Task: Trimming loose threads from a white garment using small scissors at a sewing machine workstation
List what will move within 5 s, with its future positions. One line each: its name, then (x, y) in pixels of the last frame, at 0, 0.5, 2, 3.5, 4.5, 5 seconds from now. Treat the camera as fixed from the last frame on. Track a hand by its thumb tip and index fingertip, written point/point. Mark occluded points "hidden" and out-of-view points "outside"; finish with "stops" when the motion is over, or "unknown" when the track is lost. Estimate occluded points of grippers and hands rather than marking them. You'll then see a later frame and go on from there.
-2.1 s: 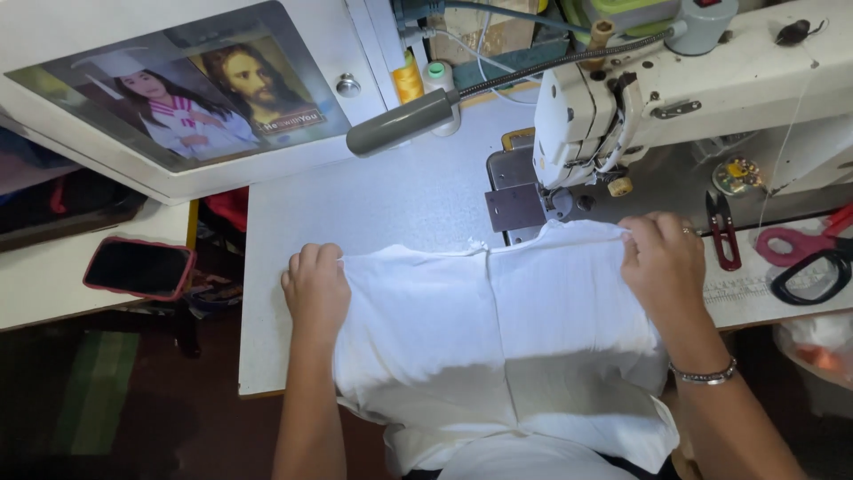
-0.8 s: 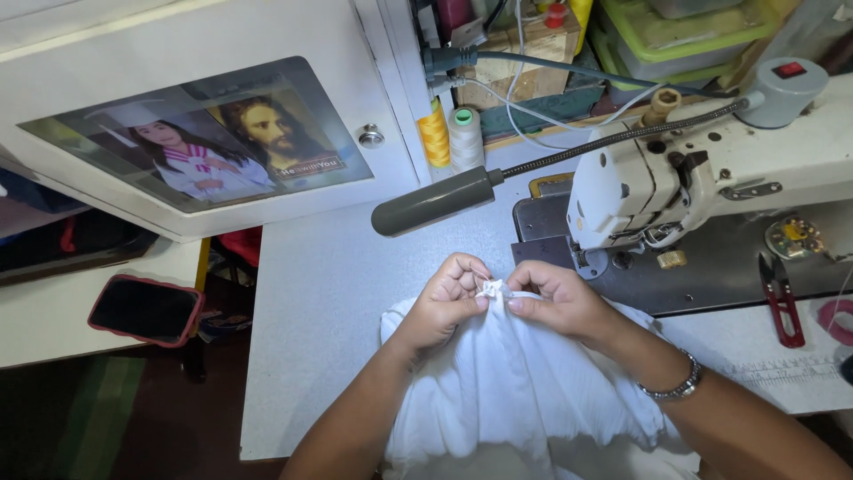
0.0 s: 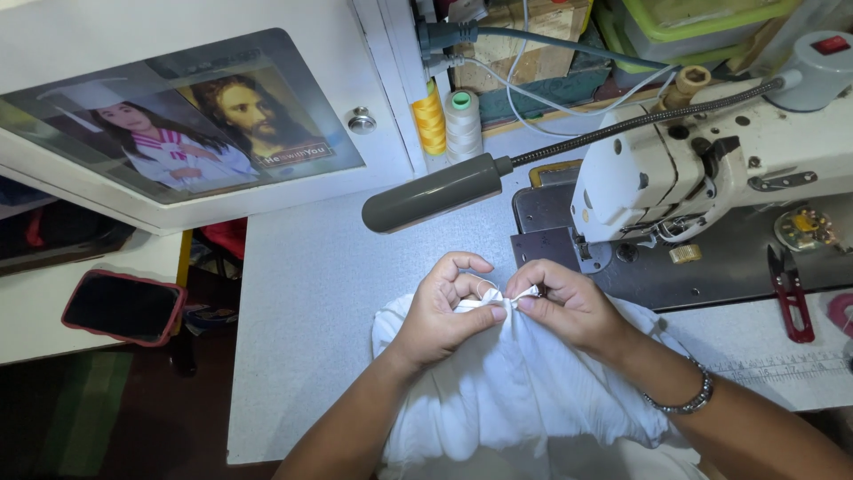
left hand: (503, 315)/(489, 270) (502, 312)/(490, 270) (499, 305)/(496, 307) (494, 312)/(485, 327) (489, 306)/(479, 289) (499, 321)/(499, 275)
right hand: (520, 295)/(513, 299) (521, 291)/(512, 297) (516, 308)/(511, 294) (532, 321)/(534, 335) (525, 294)/(511, 298) (512, 305)/(509, 294)

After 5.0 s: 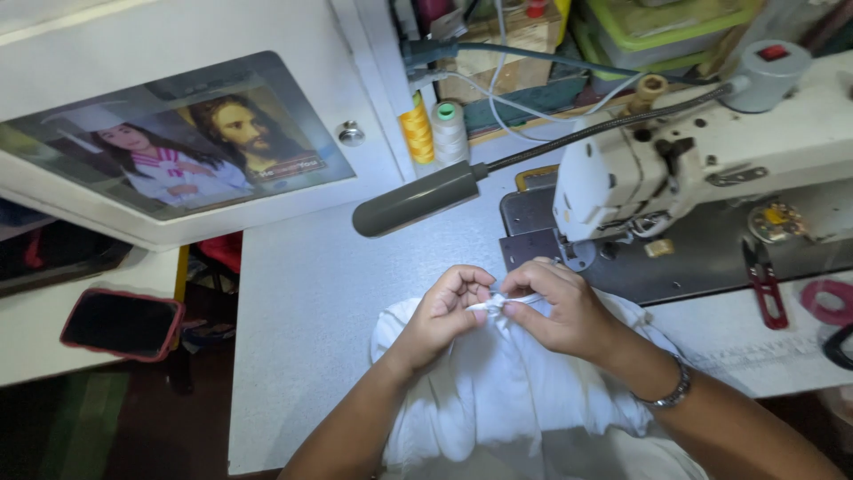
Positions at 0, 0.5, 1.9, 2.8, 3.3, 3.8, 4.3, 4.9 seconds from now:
white garment: (507, 387) (529, 384) (530, 413) stops
large scissors with pink and black handles: (832, 307) (832, 307) hidden (585, 463) (580, 464) (564, 457) (555, 444) (552, 436)
left hand: (491, 320)/(489, 275) (474, 297)/(475, 298) (509, 341)/(516, 327) (504, 324)/(499, 315) (504, 334)/(505, 321) (508, 334)/(502, 321) (517, 342)/(511, 332) (519, 343)/(517, 339)
right hand: (502, 303)/(499, 293) (642, 299)/(631, 284) outside outside outside outside outside outside

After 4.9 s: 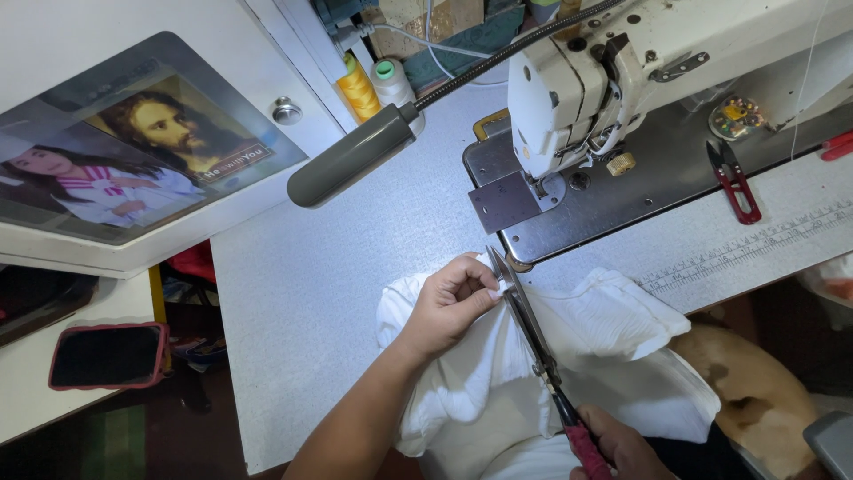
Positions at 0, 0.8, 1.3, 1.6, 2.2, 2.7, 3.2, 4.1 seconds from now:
white garment: (517, 360) (516, 358) (524, 356) (524, 358) (507, 365) (540, 356) (533, 367) (483, 330)
large scissors with pink and black handles: (550, 376) (549, 368) (580, 366) (707, 291) (677, 215) stops
small white fabric scrap: hidden hidden hidden hidden hidden (795, 216) outside hidden
left hand: (497, 293)/(494, 290) (496, 294)/(492, 290) (490, 290)/(485, 284) (495, 285)/(490, 279) (493, 282)/(488, 275) (487, 287)/(481, 274) (487, 289)/(485, 265) (454, 266)/(442, 231)
right hand: (571, 472)/(571, 445) (569, 422)/(578, 435) (587, 451)/(590, 422) (719, 373)/(742, 376) (532, 300)/(532, 266) (779, 222)/(788, 220) (762, 240)/(762, 239) (469, 254)/(471, 248)

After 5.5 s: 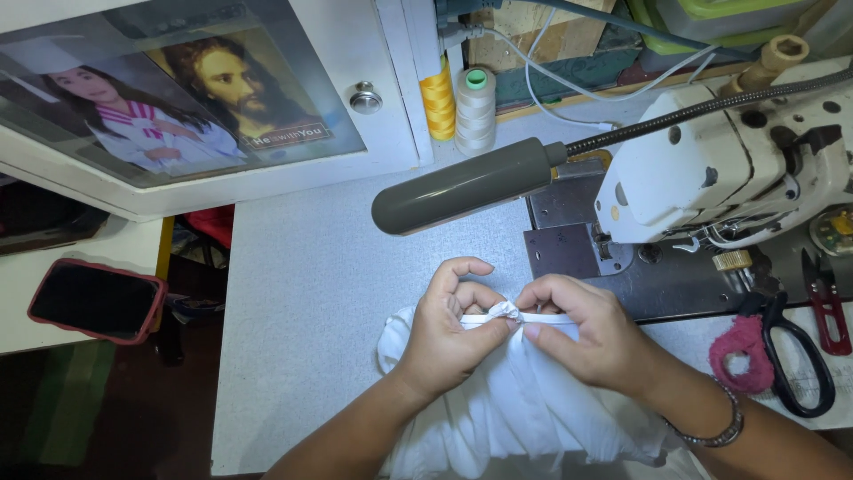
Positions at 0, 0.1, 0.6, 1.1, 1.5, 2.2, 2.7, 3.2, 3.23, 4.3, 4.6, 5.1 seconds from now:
left hand: (514, 319)/(491, 272) (512, 320)/(488, 271) (496, 307)/(490, 265) (520, 325)/(512, 311) (492, 329)/(499, 291) (515, 328)/(496, 285) (514, 328)/(494, 284) (513, 327)/(491, 280) (514, 327)/(491, 279) (513, 330)/(493, 273) (512, 333)/(494, 272) (490, 318)/(490, 272)
right hand: (531, 326)/(523, 312) (524, 330)/(524, 314) (530, 317)/(532, 318) (535, 319)/(535, 322) (536, 308)/(529, 314) (540, 311)/(541, 324) (540, 318)/(535, 324) (529, 326)/(522, 320) (529, 327)/(523, 322) (530, 329)/(533, 327) (531, 329)/(529, 325) (531, 332)/(533, 333)

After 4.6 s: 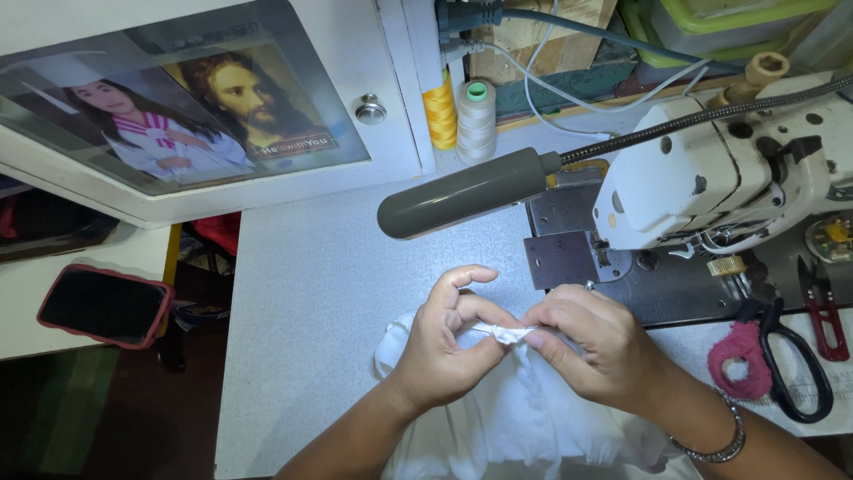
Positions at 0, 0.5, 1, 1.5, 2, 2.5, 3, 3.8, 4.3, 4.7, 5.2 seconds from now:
left hand: (513, 338)/(495, 278) (491, 322)/(491, 277) (521, 349)/(495, 283) (498, 326)/(493, 291) (507, 327)/(501, 290) (493, 331)/(502, 330) (506, 331)/(504, 328) (507, 320)/(510, 333) (513, 325)/(514, 330) (517, 333)/(515, 332) (515, 326)/(512, 329)

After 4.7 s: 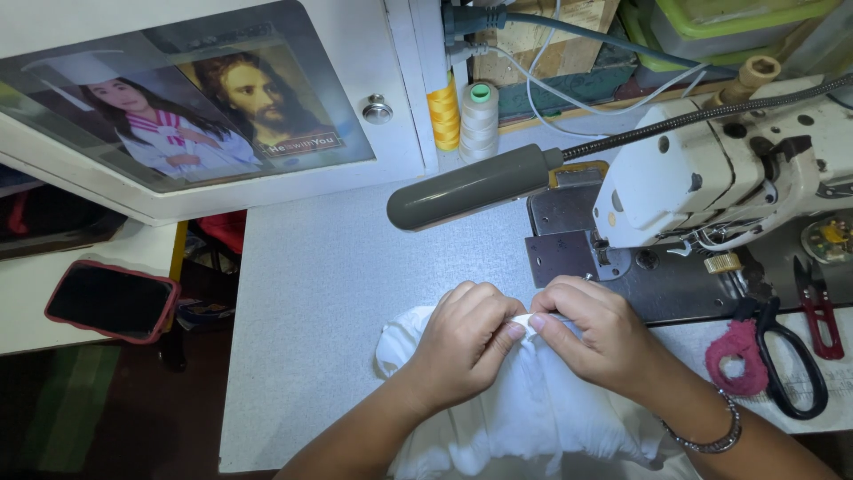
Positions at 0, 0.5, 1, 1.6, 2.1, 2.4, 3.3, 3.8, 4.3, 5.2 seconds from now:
left hand: (521, 325)/(518, 325) (518, 319)/(515, 322) (510, 310)/(509, 322) (511, 320)/(508, 330) (501, 313)/(515, 324) (494, 322)/(519, 322) (495, 321)/(506, 290) (506, 315)/(505, 306) (510, 321)/(507, 313) (514, 324)/(512, 321)
right hand: (536, 317)/(539, 324) (532, 314)/(537, 320) (531, 326)/(530, 311) (527, 322)/(522, 323) (524, 315)/(523, 318) (528, 309)/(524, 316) (518, 315)/(516, 313) (528, 316)/(523, 323) (530, 312)/(520, 312) (527, 301)/(521, 316)

